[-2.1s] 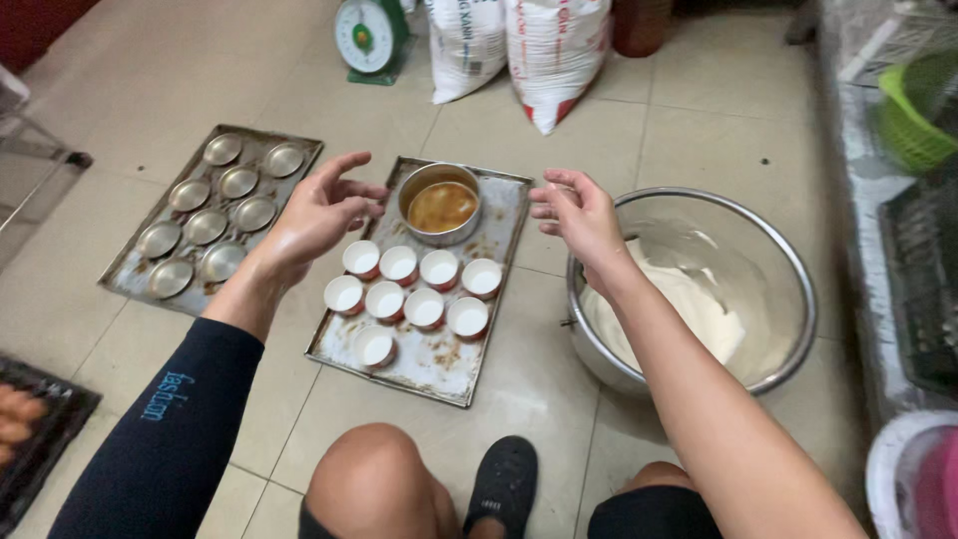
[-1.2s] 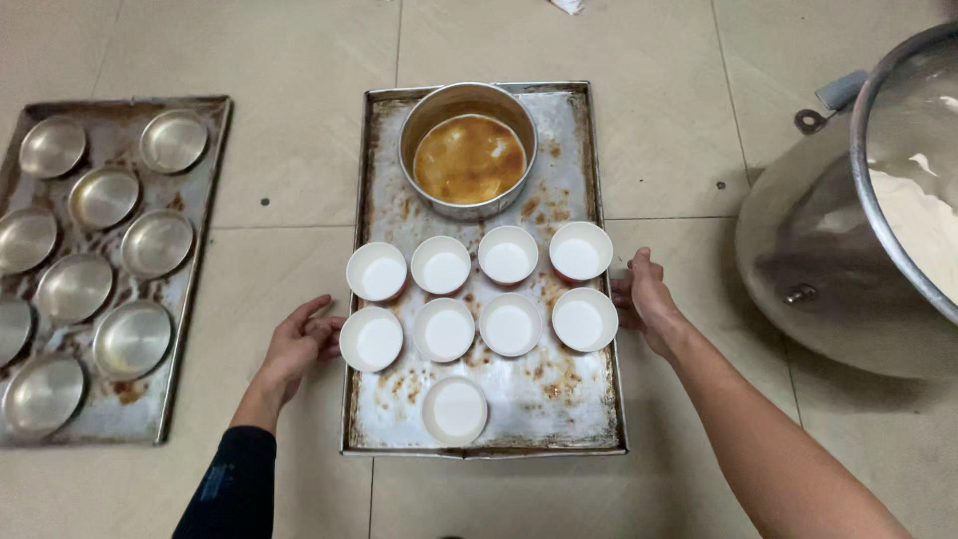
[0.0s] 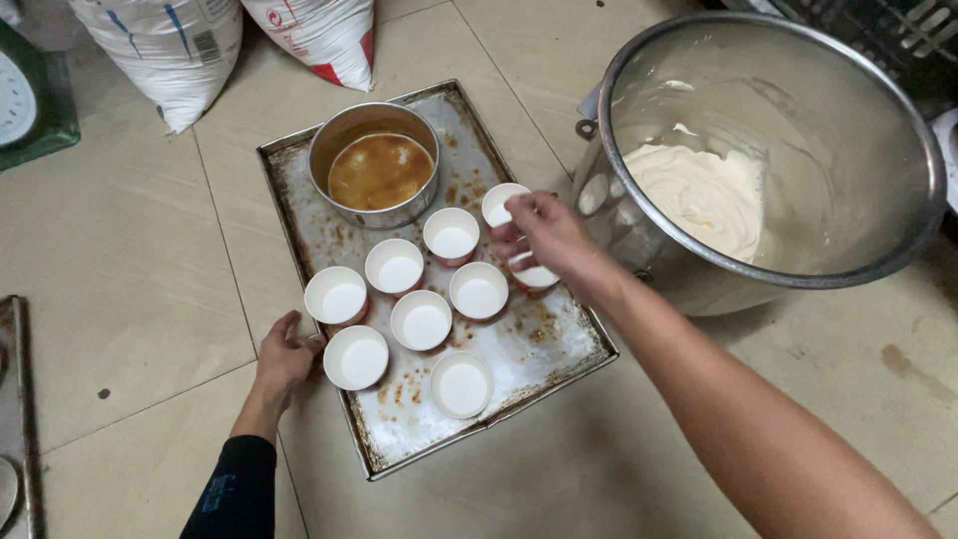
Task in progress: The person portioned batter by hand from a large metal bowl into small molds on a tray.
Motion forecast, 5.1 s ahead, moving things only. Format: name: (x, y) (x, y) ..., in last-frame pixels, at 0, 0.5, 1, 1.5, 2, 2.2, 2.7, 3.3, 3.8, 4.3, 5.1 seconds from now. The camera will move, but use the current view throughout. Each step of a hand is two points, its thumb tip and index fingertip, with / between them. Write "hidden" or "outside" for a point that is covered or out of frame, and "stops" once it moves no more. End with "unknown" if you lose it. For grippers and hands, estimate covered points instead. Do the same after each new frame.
large steel mixing bowl: (756, 165) (756, 165) (756, 165) (749, 156) (755, 279) (751, 370) outside outside (72, 395) (26, 363) outside
baking tray with paper cups and round pan: (431, 273) (417, 280) (405, 258) stops
baking tray with small metal molds: (15, 427) (15, 427) (15, 427) (15, 427) (15, 427) (15, 427) (15, 427) (15, 427) (15, 427) (115, 500) outside
left hand: (316, 341)/(294, 310) (302, 345)/(271, 307) (312, 239)/(296, 221) (677, 179)/(645, 169) (655, 308)/(644, 310) (608, 385)/(599, 385) outside outside (46, 514)/(54, 513) (120, 507)/(134, 504) outside
right hand: (513, 201)/(504, 209) (587, 319)/(604, 333) (594, 240)/(576, 242) outside/(944, 171) (883, 243)/(908, 234) (857, 286)/(877, 298) (612, 465)/(623, 462) (300, 400)/(310, 377) (147, 300)/(157, 284) (66, 265)/(63, 247) outside/(5, 147)

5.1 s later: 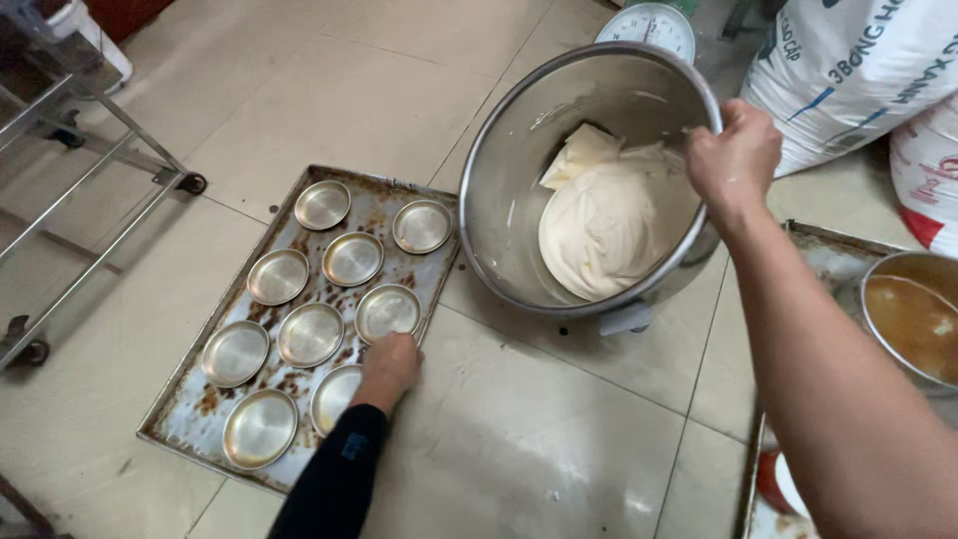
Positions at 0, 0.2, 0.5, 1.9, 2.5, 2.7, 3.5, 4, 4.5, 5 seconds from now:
large steel mixing bowl: (591, 183) (580, 178) (577, 177) (565, 181) (554, 178) (550, 178) (541, 173) (652, 156) (655, 173) (655, 173)
baking tray with small metal molds: (311, 326) (311, 293) stops
left hand: (416, 354)/(409, 354) (423, 281)/(406, 291) (484, 146)/(478, 118) (608, 205)/(600, 207) (598, 252)/(594, 256) (589, 231)/(585, 237) (591, 238)/(608, 262) (492, 106)/(537, 116) (355, 120)/(393, 132) (411, 171)/(412, 185)
right hand: (704, 128)/(715, 120) (694, 122)/(697, 116) (703, 125)/(710, 128) (688, 158)/(690, 171) (660, 145)/(675, 165) (653, 143)/(662, 162) (641, 146)/(653, 164) (769, 191)/(772, 183) (483, 180)/(485, 174) (476, 230)/(471, 235)

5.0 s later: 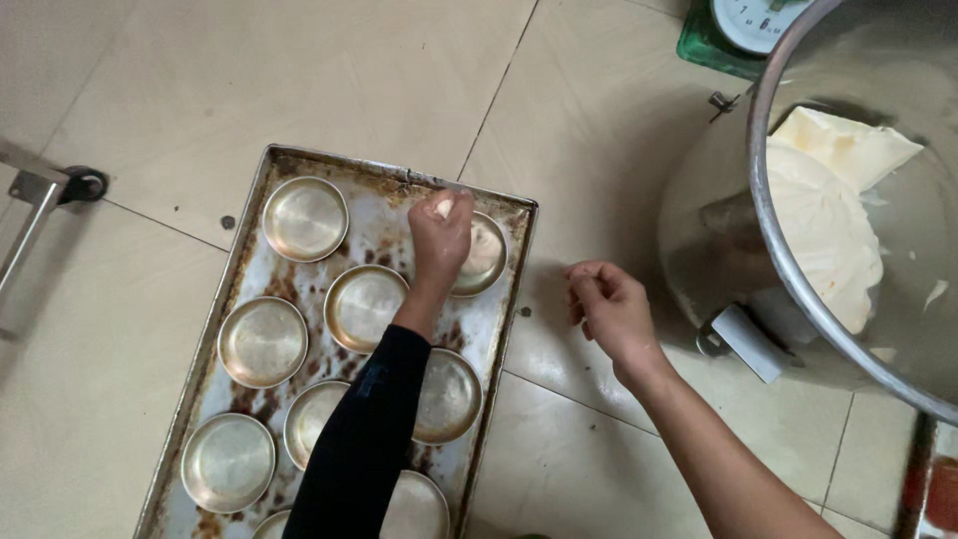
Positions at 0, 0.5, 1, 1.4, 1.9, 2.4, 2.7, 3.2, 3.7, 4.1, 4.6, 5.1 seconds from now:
large steel mixing bowl: (838, 210) (838, 210) (838, 210) (837, 179) (810, 253) (799, 294) (792, 296) (802, 310) (782, 292) (904, 182) outside outside
left hand: (469, 185)/(473, 208) (447, 167)/(449, 190) outside/(492, 46) outside (955, 232)/(942, 211) (825, 276)/(812, 271) (786, 334)/(764, 332) (727, 298)/(716, 289) (794, 344)/(852, 376) (817, 290)/(898, 268) (381, 275)/(455, 234) (170, 159)/(235, 148)
right hand: (579, 276)/(569, 280) (549, 266)/(539, 267) outside outside outside outside outside outside outside outside outside (436, 201)/(432, 197)

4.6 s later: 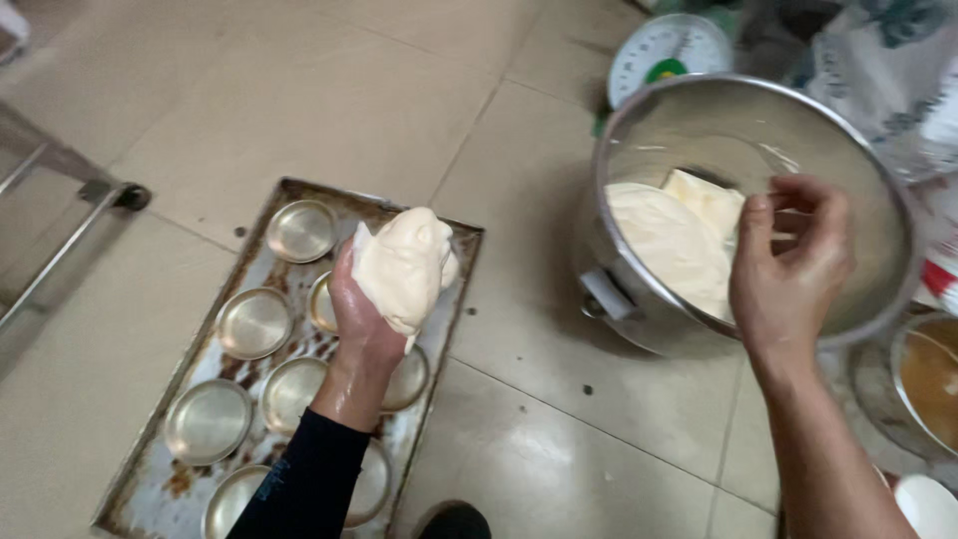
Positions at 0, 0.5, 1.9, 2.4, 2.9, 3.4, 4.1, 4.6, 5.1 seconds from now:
large steel mixing bowl: (748, 214) (748, 214) (748, 214) (699, 213) (642, 230) (590, 275) (583, 268) (573, 273) (564, 256)
left hand: (354, 234)/(408, 216) (222, 161)/(267, 162) outside/(426, 37) (788, 55)/(775, 106) (689, 177)/(691, 211) (672, 279)/(654, 276) (616, 291)/(600, 297) (607, 296)/(593, 295) (625, 317)/(655, 337)
right hand: (755, 198)/(778, 191) (404, 209)/(403, 208) (683, 151)/(678, 165) (835, 280)/(837, 278) (803, 263)/(806, 251) (736, 246)/(747, 250) (729, 246)/(752, 264) (717, 249)/(737, 264) (703, 232)/(723, 250)

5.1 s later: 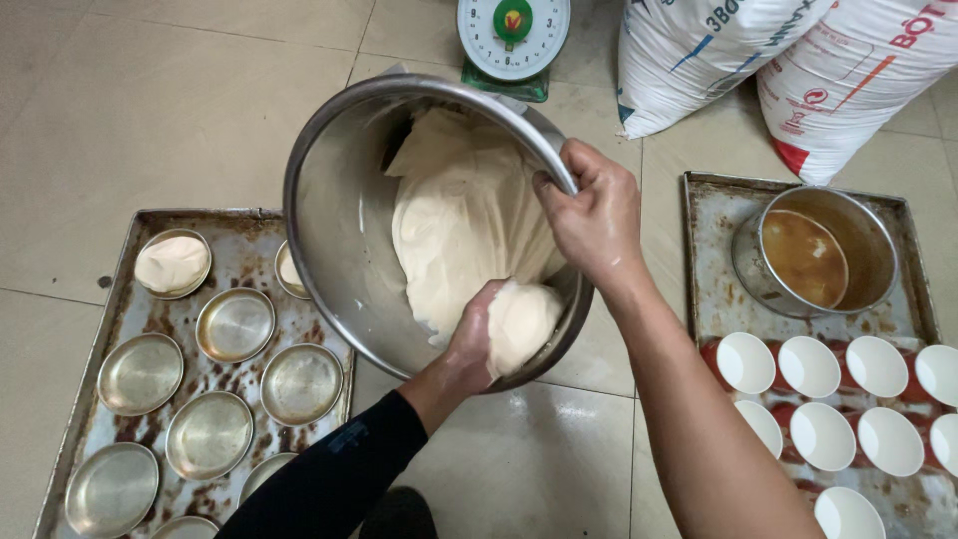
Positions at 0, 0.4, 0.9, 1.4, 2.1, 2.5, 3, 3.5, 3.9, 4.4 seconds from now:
large steel mixing bowl: (439, 234) (544, 158) (560, 169) (560, 169) (560, 169) (560, 169) (560, 169) (521, 142) (471, 233) (480, 284)
left hand: (508, 280)/(544, 292) (383, 222)/(445, 209) (225, 237)/(292, 207) (97, 333)/(151, 302) (200, 271)/(207, 274) (78, 225)/(103, 237) outside (606, 64)/(583, 103) (557, 208)/(529, 208) (586, 308)/(578, 300)
right hand: (542, 179)/(564, 193) (670, 187)/(680, 171) (709, 209)/(786, 174) (313, 278)/(315, 255) (322, 274)/(321, 270) (300, 240)/(301, 239) (646, 122)/(726, 87) (652, 191)/(671, 174) (618, 200)/(634, 198) (590, 213)/(603, 212)

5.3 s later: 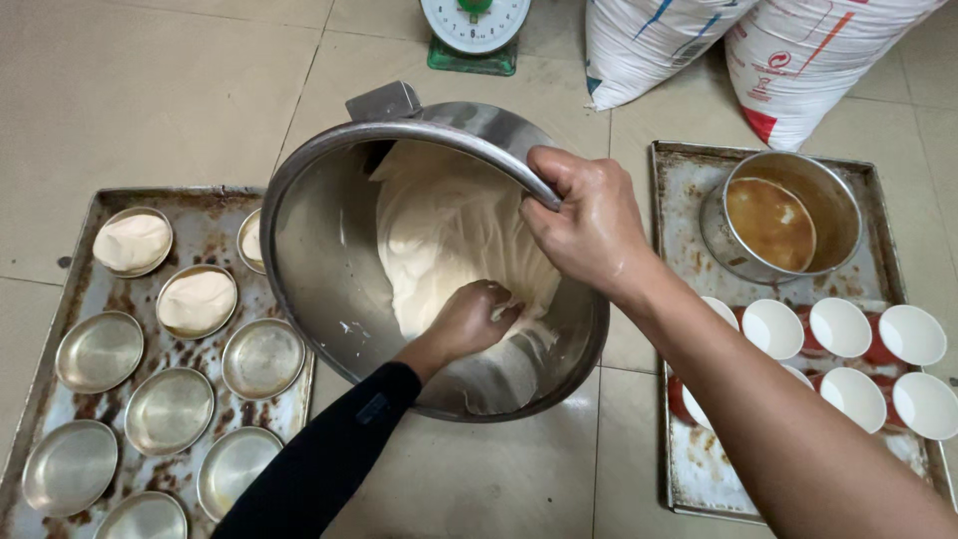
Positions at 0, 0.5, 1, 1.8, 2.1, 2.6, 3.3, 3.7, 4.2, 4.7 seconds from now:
large steel mixing bowl: (434, 262) (418, 269) (486, 185) (569, 146) (569, 146) (569, 146) (569, 146) (532, 150) (489, 195) (460, 257)
left hand: (514, 293)/(511, 291) (510, 294)/(515, 302) (452, 307)/(514, 303) (130, 365)/(182, 320) (166, 319)/(210, 302) (250, 290)/(255, 293) (122, 237)/(150, 258) outside/(378, 54) (475, 168)/(475, 184) (538, 278)/(523, 278)
right hand: (537, 197)/(556, 197) (500, 221)/(516, 217) (612, 176)/(611, 160) (456, 219)/(451, 195) (329, 321)/(330, 317) (354, 310)/(353, 313) (401, 161)/(416, 157) (612, 207)/(632, 201) (621, 161)/(640, 160) (549, 174)/(584, 180)

